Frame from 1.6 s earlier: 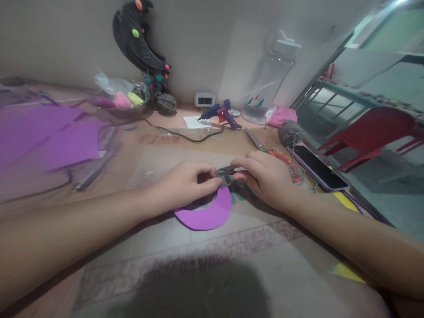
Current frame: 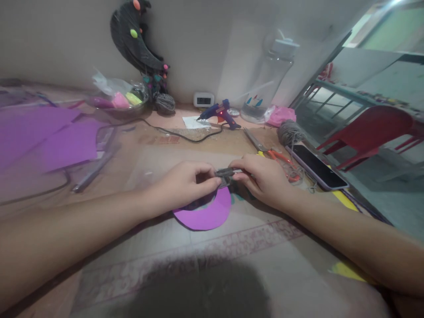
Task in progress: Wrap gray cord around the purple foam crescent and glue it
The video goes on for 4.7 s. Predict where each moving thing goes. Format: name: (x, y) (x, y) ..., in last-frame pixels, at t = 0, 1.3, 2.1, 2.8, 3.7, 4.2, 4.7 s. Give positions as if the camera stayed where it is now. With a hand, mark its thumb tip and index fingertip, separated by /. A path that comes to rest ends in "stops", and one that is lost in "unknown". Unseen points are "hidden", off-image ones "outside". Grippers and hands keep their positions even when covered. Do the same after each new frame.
purple foam crescent with gray cord wrapping: (212, 216) (213, 217) (212, 216) (216, 212) (214, 204) (215, 206) (222, 185)
small thread snips: (229, 171) (229, 171) (229, 172) (235, 163) (243, 187) (244, 152) (225, 162)
left hand: (222, 182)/(213, 191) (223, 182)/(215, 192) (222, 182)/(215, 192) (222, 178)/(214, 190) (221, 168)/(218, 174) (219, 165)/(212, 180) (211, 152)/(212, 161)
right hand: (232, 175)/(230, 171) (232, 174)/(230, 171) (231, 174)/(229, 172) (239, 165)/(236, 161) (233, 186)/(231, 189) (238, 162)/(235, 145) (240, 169)/(235, 175)

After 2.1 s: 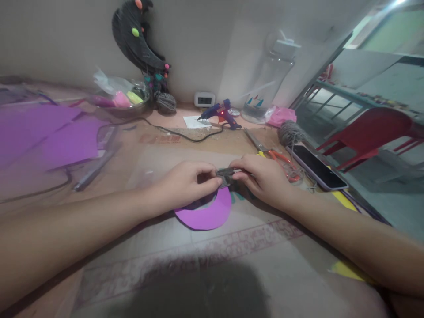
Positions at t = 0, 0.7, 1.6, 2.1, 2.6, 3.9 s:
purple foam crescent with gray cord wrapping: (213, 216) (216, 211) (214, 203) (216, 205) (223, 185) (231, 169)
small thread snips: (229, 171) (236, 162) (243, 187) (244, 152) (226, 162) (223, 157)
left hand: (223, 181)/(215, 192) (223, 178)/(215, 190) (222, 168)/(219, 173) (220, 165)/(213, 179) (212, 152)/(213, 161) (219, 159)/(214, 172)
right hand: (232, 174)/(230, 171) (240, 164)/(237, 161) (234, 185)/(232, 189) (238, 161)/(236, 145) (240, 169)/(236, 175) (239, 177)/(237, 183)

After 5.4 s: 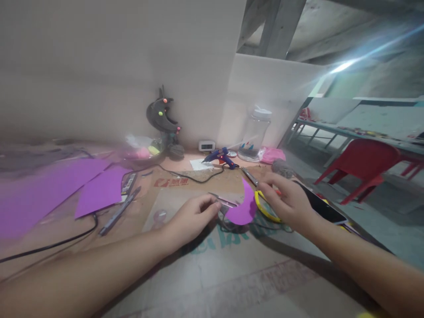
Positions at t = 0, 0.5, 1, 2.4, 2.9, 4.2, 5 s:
purple foam crescent with gray cord wrapping: (244, 211) (245, 212) (245, 214) (235, 202) stops
blue hot glue gun: (220, 156) (220, 157) (225, 151) (260, 218) (260, 219) (260, 220) (262, 217)
left hand: (222, 204)/(218, 216) (223, 205)/(220, 217) (222, 206)/(220, 217) (218, 199)/(212, 207) stops
right hand: (260, 186)/(259, 194) (229, 162)/(230, 155) (225, 161)/(227, 159) (250, 228)/(255, 224) (251, 228)/(255, 225) (251, 228)/(257, 227) (253, 223)/(261, 225)

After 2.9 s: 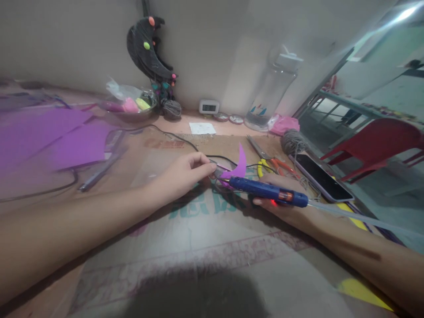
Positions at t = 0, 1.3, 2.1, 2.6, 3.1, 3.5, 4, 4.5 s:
purple foam crescent with gray cord wrapping: (237, 171) (238, 172) (236, 173) (233, 180) (243, 182) (243, 184) (242, 172) (234, 153)
small thread snips: (221, 170) (222, 169) (221, 168) (222, 168) (225, 168) (226, 168) (217, 168) (216, 178)
blue hot glue gun: (266, 190) (267, 191) (270, 188) (272, 184) (307, 121) (224, 113) (223, 118) (223, 117)
left hand: (217, 166)/(210, 173) (217, 166)/(209, 175) (216, 165)/(209, 174) (217, 166)/(209, 175) (218, 166)/(211, 176) (219, 168)/(211, 177) (216, 160)/(211, 169) (208, 150)/(203, 161)
right hand: (251, 197)/(256, 195) (251, 197)/(257, 197) (254, 193)/(263, 196) (254, 189)/(265, 193) (286, 130)/(273, 139) (222, 121)/(225, 119) (239, 121)/(240, 113) (231, 195)/(221, 175)

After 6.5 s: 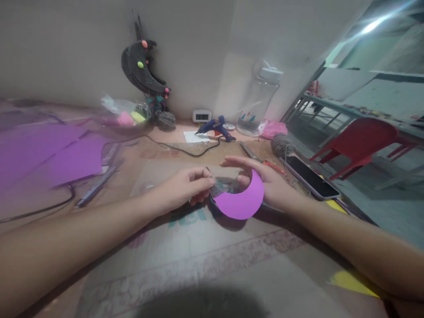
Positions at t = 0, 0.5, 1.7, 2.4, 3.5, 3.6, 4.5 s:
purple foam crescent with gray cord wrapping: (244, 203) (244, 203) (236, 178) (231, 181) (225, 189) (225, 191) (224, 209)
small thread snips: (211, 178) (211, 179) (211, 187) hidden (240, 205) (242, 209) (235, 212)
left hand: (215, 181)/(209, 189) (216, 183)/(210, 191) (210, 173)/(203, 180) (215, 176)/(217, 190) (217, 187)/(210, 203) (218, 188)/(214, 205) (220, 185)/(213, 198)
right hand: (235, 179)/(226, 160) (227, 194)/(228, 194) (245, 167)/(242, 177) (223, 199)/(216, 195) (234, 196)/(229, 184) (235, 192)/(228, 186) (228, 200)/(230, 206)

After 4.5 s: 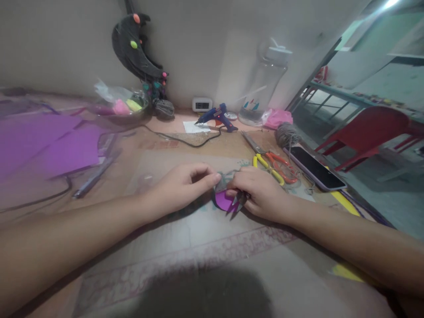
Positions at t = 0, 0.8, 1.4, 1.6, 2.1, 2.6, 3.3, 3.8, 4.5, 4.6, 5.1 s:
purple foam crescent with gray cord wrapping: (225, 200) (230, 202) (229, 203) (227, 212) (222, 200) (224, 206) stops
small thread snips: (237, 203) (240, 185) (240, 186) (240, 186) (239, 187) (226, 189) (222, 188) (223, 187) stops
right hand: (229, 192)/(232, 198) (241, 181)/(222, 169) (244, 187)/(224, 172) (243, 188)/(231, 176) (237, 197)/(225, 160) (231, 191)/(224, 180) (229, 191)/(222, 183) stops

